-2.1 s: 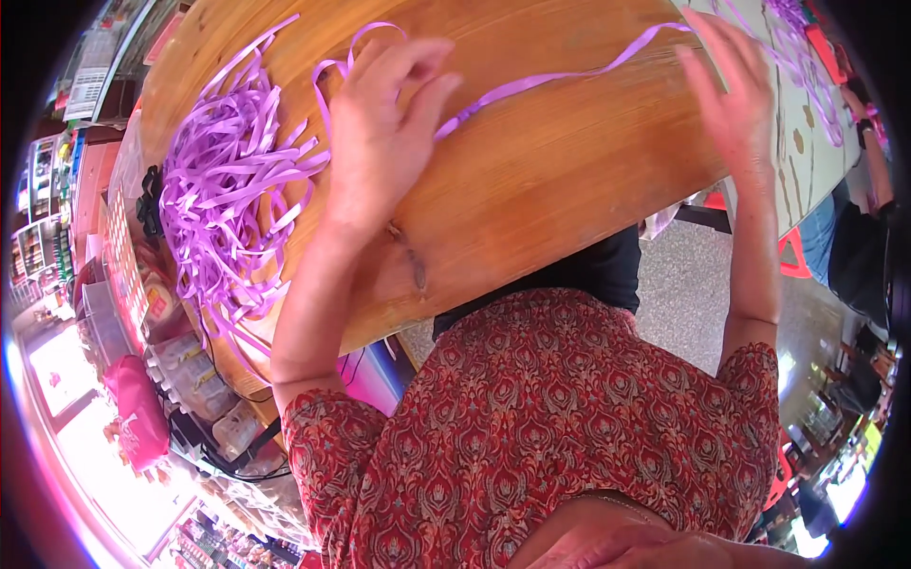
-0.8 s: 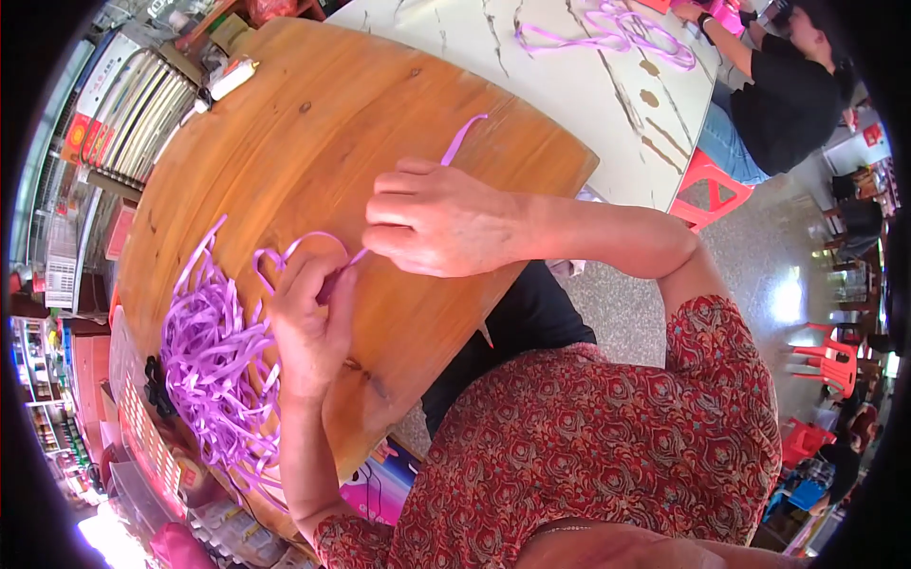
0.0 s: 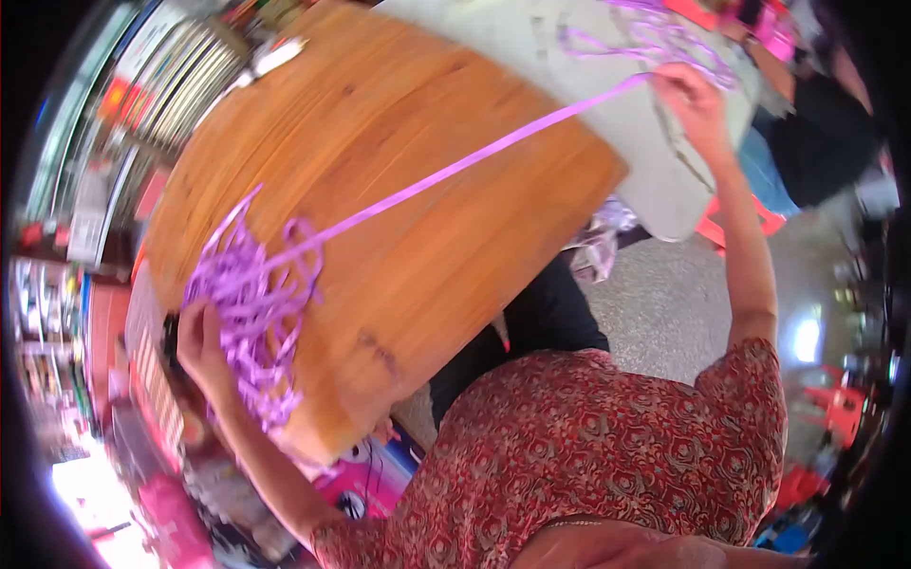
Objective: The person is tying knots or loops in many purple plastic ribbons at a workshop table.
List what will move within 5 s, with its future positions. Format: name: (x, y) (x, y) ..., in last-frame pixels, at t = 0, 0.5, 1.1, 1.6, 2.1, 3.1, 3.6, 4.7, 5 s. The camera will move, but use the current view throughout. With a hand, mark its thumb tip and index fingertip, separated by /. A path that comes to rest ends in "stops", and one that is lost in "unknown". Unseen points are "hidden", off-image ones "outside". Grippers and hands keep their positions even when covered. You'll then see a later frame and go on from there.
purple ribbon with plastic clasp: (434, 178) (368, 153) (396, 254) (362, 272) (366, 265) (349, 274) (348, 275) stops
left hand: (206, 311)/(208, 306) (210, 296)/(211, 292) (266, 282)/(262, 267) (311, 264)/(317, 245) (316, 242)/(330, 221) (328, 259)/(333, 257) (336, 256)/(341, 256) (316, 258)/(333, 247) (321, 258)/(334, 251)
right hand: (662, 91)/(661, 79) (671, 48)/(658, 30) (525, 76)/(500, 59) (370, 233)/(336, 208) (368, 218)/(334, 207) (362, 240)/(331, 234) (369, 247)/(351, 227) (356, 246)/(337, 236) (355, 250)/(336, 238)

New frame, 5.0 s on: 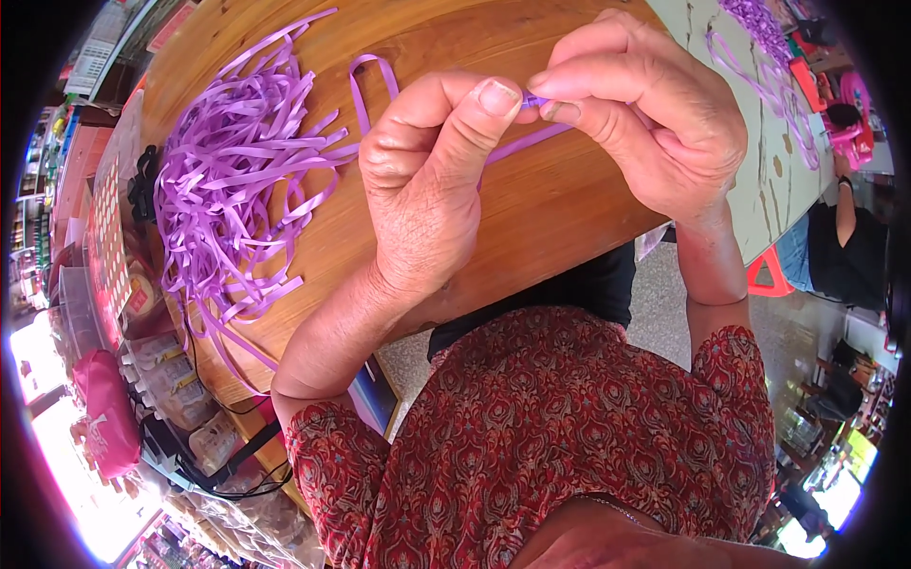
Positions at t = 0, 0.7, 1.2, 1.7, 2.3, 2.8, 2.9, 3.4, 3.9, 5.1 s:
purple ribbon with plastic clasp: (527, 138) (523, 138) (528, 133) (554, 113) (571, 179) (547, 117) (551, 109) (556, 110) (561, 131) (562, 105)
left hand: (504, 92)/(523, 93) (483, 95)/(512, 103) (502, 90)/(520, 95) (531, 112)/(533, 123) (583, 206)/(555, 163) (553, 134)/(532, 99) (556, 128)/(540, 92) (553, 130)/(545, 96) (526, 151)/(541, 114) (551, 129)/(545, 114)
right hand: (577, 110)/(574, 77) (561, 119)/(538, 40) (595, 127)/(560, 45) (558, 135)/(552, 77) (578, 176)/(594, 182) (563, 80)/(564, 144) (571, 79)/(569, 140) (581, 105)/(576, 118) (574, 143)/(583, 136) (594, 76)/(581, 129)

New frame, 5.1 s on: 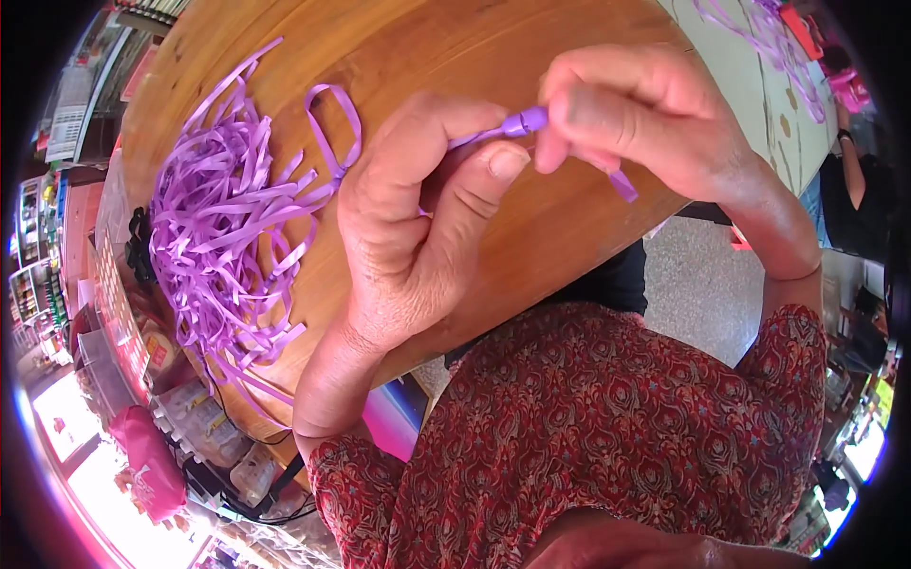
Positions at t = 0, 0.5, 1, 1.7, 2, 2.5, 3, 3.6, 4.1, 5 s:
purple ribbon with plastic clasp: (524, 124) (521, 134) (502, 127) (567, 125) (556, 125) (553, 133) (570, 152) (604, 218) (547, 115) (581, 98)
left hand: (515, 155)/(504, 138) (482, 135)/(487, 122) (339, 77)/(337, 33) (543, 142)/(549, 117) (537, 135)/(543, 108) (551, 156)/(559, 130) (565, 172)/(549, 146) (571, 224)/(566, 187) (559, 207)/(568, 188) (513, 125)/(519, 100)
right hand: (556, 84)/(554, 145) (556, 161)/(549, 124) (633, 136)/(614, 91) (594, 157)/(615, 92) (584, 156)/(591, 89) (573, 153)/(575, 88) (610, 213)/(619, 147) (623, 284)/(631, 206) (588, 208)/(625, 249) (677, 75)/(667, 105)

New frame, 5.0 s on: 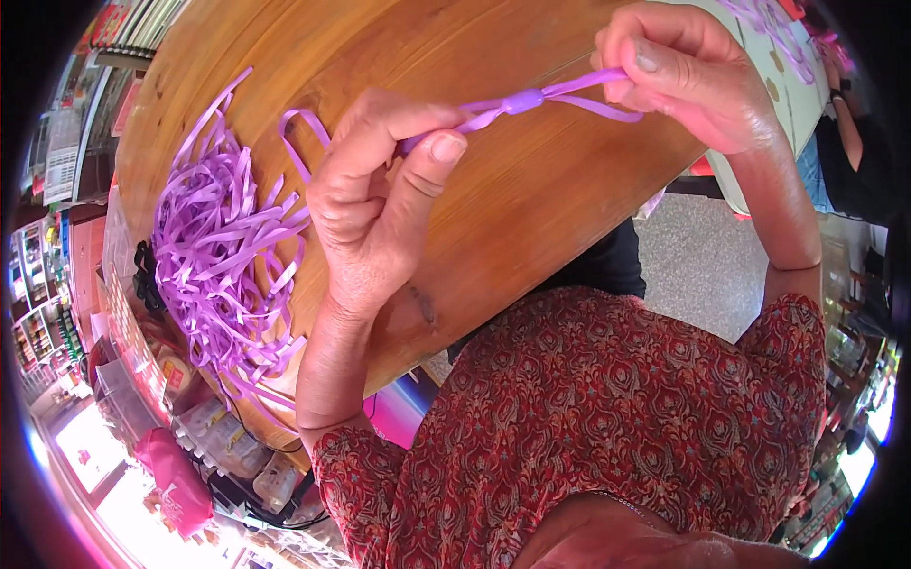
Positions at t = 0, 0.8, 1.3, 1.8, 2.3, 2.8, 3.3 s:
purple ribbon with plastic clasp: (522, 102) (514, 91) (546, 79) (684, 73) (717, 9) stops
purple ribbon with plastic clasp: (302, 142) (302, 142) (302, 142) (302, 142) (302, 142) (302, 142) (288, 220)
left hand: (459, 140)/(460, 115) (415, 121)/(423, 129) (322, 131)/(360, 120) (434, 129)/(436, 116) (490, 144)/(484, 126) (532, 195)/(509, 180) (537, 200)/(523, 183)
right hand: (619, 62)/(615, 94) (638, 41)/(634, 57) outside/(685, 12) (767, 17)/(745, 6) unknown

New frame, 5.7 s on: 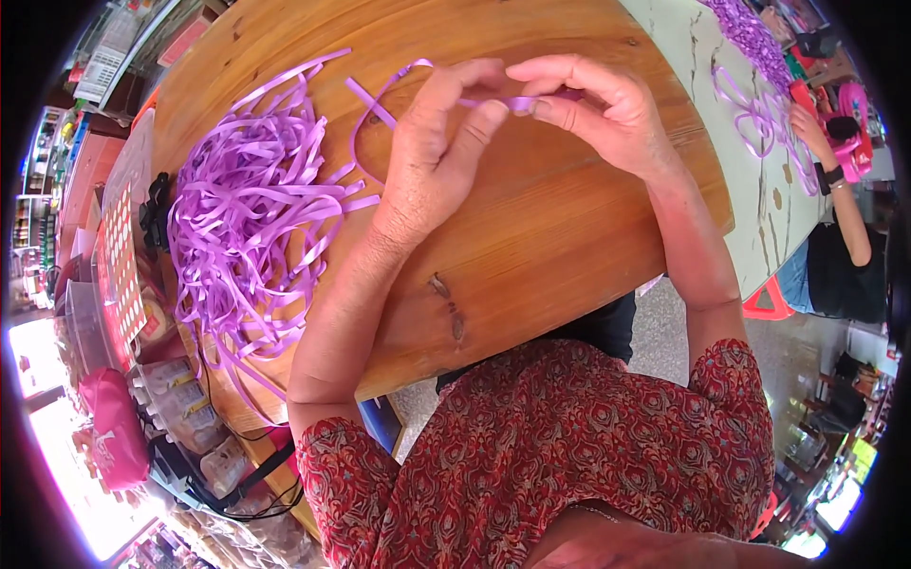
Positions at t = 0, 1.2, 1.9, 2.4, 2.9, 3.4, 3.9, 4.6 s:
purple ribbon with plastic clasp: (463, 97) (477, 108) (481, 115) (491, 138) (469, 98) (464, 107) (469, 111) (467, 122)
left hand: (500, 115)/(492, 71) (461, 96)/(466, 112) (461, 101)/(465, 118) (484, 114)/(485, 112) (492, 123)/(492, 109) (496, 123)/(496, 120) (490, 127)/(496, 123) (511, 139)/(509, 137)
right hand: (541, 104)/(516, 75) (544, 80)/(522, 76) (525, 119)/(512, 104) (534, 152)/(506, 141) (516, 125)/(490, 97) (510, 134)/(503, 108) (518, 129)/(499, 114) (538, 142)/(525, 109)

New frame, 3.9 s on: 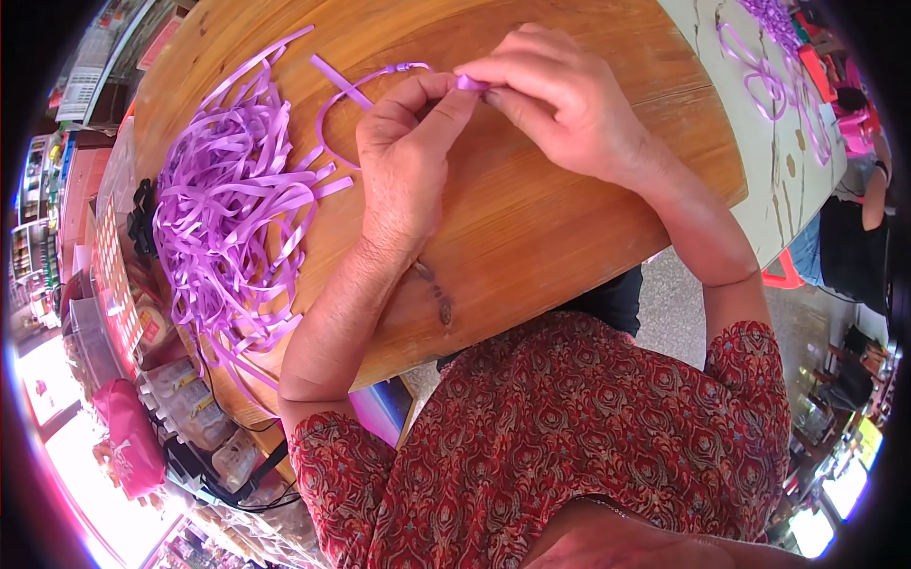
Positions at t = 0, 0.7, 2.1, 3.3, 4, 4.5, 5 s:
purple ribbon with plastic clasp: (438, 74) (437, 86) (484, 86) (483, 91) (495, 80) (494, 81) (463, 80)
left hand: (465, 90)/(473, 84) (489, 101)/(489, 99) (463, 102)/(474, 80) (463, 87)/(475, 76) (480, 100)/(480, 79) (480, 100)/(484, 84) (455, 97)/(468, 107)
right hand: (499, 90)/(474, 75) (519, 102)/(499, 66) (511, 79)/(503, 83) (518, 83)/(509, 64) (533, 77)/(533, 70) (527, 81)/(507, 39) (503, 115)/(522, 101)

